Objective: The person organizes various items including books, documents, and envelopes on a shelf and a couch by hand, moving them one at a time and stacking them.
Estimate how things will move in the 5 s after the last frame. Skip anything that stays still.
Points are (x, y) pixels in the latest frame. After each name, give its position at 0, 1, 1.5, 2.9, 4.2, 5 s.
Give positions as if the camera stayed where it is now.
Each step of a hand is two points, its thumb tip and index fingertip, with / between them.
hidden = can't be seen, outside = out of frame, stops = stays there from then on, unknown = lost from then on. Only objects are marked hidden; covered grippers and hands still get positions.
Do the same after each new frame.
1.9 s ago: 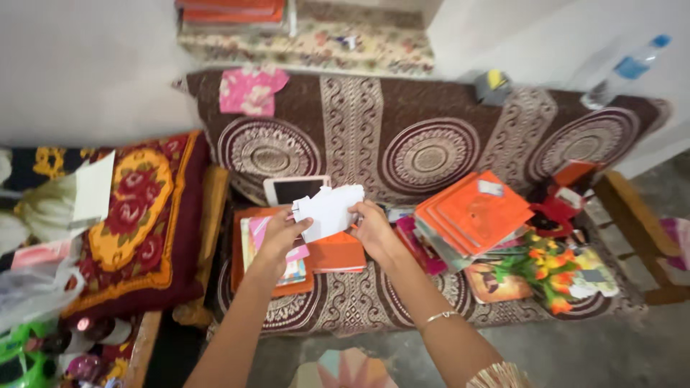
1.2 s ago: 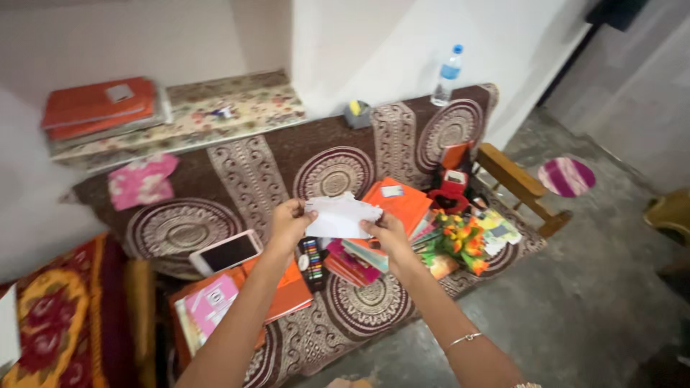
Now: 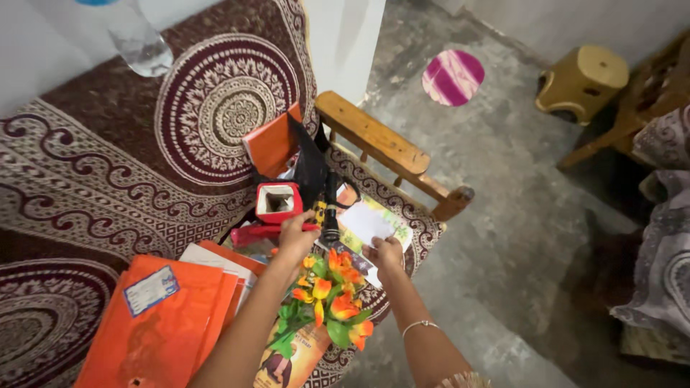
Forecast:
white paper slips: (367, 224) (354, 236) (354, 236) hidden hidden hidden
left hand: (318, 232)/(313, 213) (217, 229)/(199, 192) outside unknown
right hand: (373, 240)/(379, 237) (260, 234)/(270, 183) (31, 325)/(5, 233) unknown

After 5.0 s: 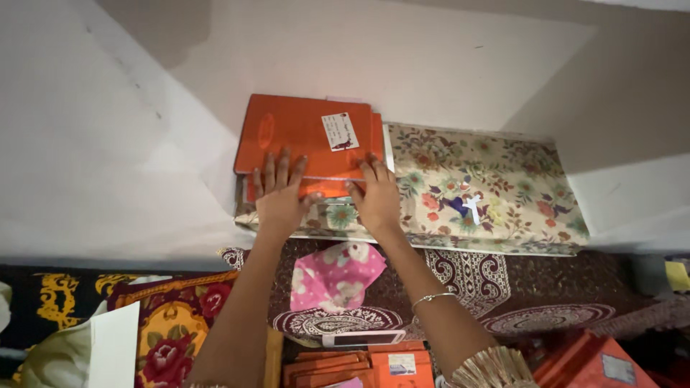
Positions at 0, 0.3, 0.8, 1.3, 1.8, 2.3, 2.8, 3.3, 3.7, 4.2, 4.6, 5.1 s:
orange notebook with white name label: (306, 136) (305, 141) (301, 166) (309, 193) (338, 237) (326, 253) (323, 293) (395, 357) outside (477, 375) outside outside
plain orange notebook: hidden hidden hidden hidden hidden (409, 214) (456, 267) (583, 387) outside outside hidden hidden
left hand: (320, 196)/(303, 156) (317, 198)/(303, 161) (286, 206)/(293, 192) (313, 243)/(308, 225) (304, 224)/(276, 206) (259, 220)/(274, 219) (265, 233)/(303, 238) (316, 273)/(311, 267) (340, 321)/(335, 318) (340, 314)/(340, 317) outside outside
right hand: (348, 185)/(362, 162) (350, 186)/(359, 167) (355, 208)/(362, 188) (349, 208)/(353, 207) (377, 232)/(374, 221) (396, 239)/(378, 226) (427, 272)/(400, 255) (485, 316)/(455, 289) outside/(521, 322) outside outside outside

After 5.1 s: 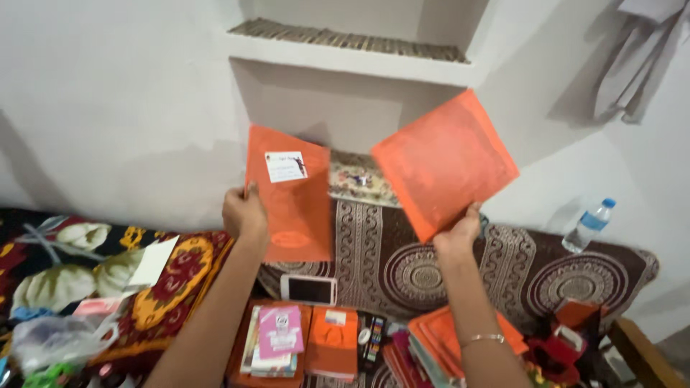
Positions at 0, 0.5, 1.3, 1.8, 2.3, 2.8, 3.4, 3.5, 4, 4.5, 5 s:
orange notebook with white name label: (289, 196) (265, 219) (374, 310) (437, 335) hidden hidden hidden hidden hidden hidden hidden
plain orange notebook: (444, 165) (310, 218) (377, 252) (446, 307) (458, 341) (460, 341) stops
left hand: (254, 182)/(249, 194) (257, 197)/(266, 200) (350, 256)/(346, 243) (413, 303)/(411, 293) (415, 341)/(414, 337) (431, 348)/(425, 336) (424, 301)/(424, 288) (414, 291)/(414, 279) (341, 255)/(344, 238) (293, 212)/(293, 201) (273, 198)/(275, 188)
right hand: (477, 201)/(461, 188) (339, 224)/(346, 228) (405, 295)/(405, 281) (472, 329)/(472, 323) (473, 355)/(478, 353) (472, 369)/(490, 367) (452, 314)/(466, 288) (445, 305)/(457, 279) (394, 260)/(399, 237) (330, 215)/(332, 201) (303, 201)/(305, 191)

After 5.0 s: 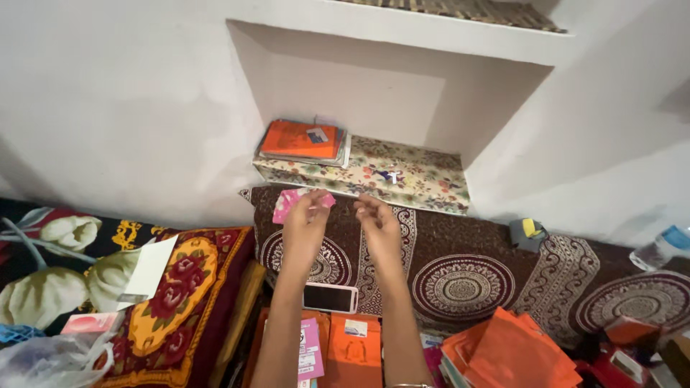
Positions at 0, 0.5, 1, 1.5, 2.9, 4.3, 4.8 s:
orange notebook with blue picture label: (300, 139) (300, 139) (300, 139) (300, 139) (328, 159) (490, 284) (519, 333)
left hand: (324, 208)/(324, 193) (312, 200)/(309, 189) (287, 174)/(285, 162) (296, 191)/(291, 166) (316, 193)/(316, 192) (440, 267)/(446, 263) (460, 315)/(461, 313)
right hand: (362, 212)/(362, 197) (344, 198)/(345, 188) (327, 175)/(327, 167) (320, 186)/(322, 162) (323, 180)/(329, 174) (509, 319)/(521, 308) (533, 361)/(541, 356)

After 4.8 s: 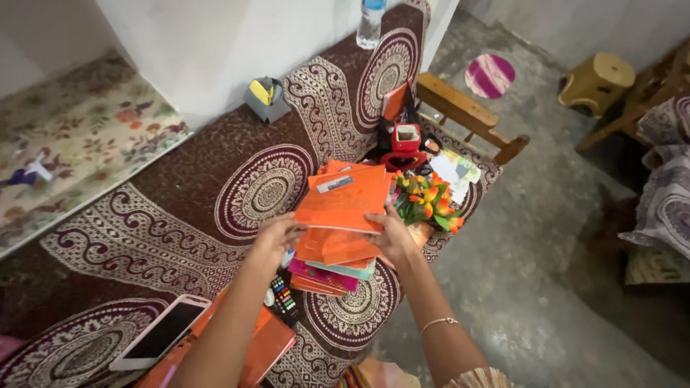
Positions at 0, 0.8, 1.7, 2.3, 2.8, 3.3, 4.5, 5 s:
orange notebook with blue picture label: (345, 198) (351, 208) (339, 230) stops
left hand: (293, 221)/(293, 214) (322, 220)/(324, 213) (127, 229)/(130, 213) outside outside outside outside outside
right hand: (370, 214)/(374, 198) (381, 222)/(388, 195) (170, 220)/(140, 173) outside outside outside outside (32, 249)/(24, 245)

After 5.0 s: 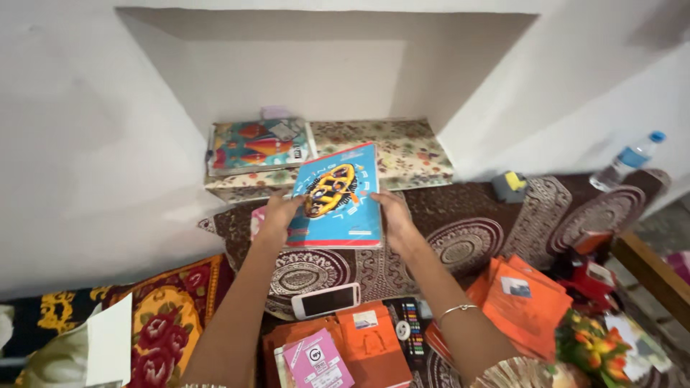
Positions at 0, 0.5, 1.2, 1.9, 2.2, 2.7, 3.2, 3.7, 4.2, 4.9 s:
blue notebook with yellow raft picture: (336, 196) (448, 230) (512, 294) (498, 316) (508, 313) (523, 300) stops
left hand: (305, 196)/(294, 189) (412, 224)/(416, 220) (469, 291)/(465, 278) (476, 304)/(476, 297) (490, 296)/(494, 288) (458, 263)/(460, 251) (352, 216)/(349, 205) (260, 202)/(259, 176) (267, 201)/(259, 166) (261, 185)/(260, 167)
right hand: (372, 196)/(364, 192) (489, 240)/(478, 236) (549, 312)/(538, 308) (529, 334)/(536, 329) (529, 315)/(538, 304) (490, 264)/(496, 252) (390, 214)/(391, 201) (313, 197)/(311, 179) (302, 185)/(290, 162) (299, 165)/(326, 173)

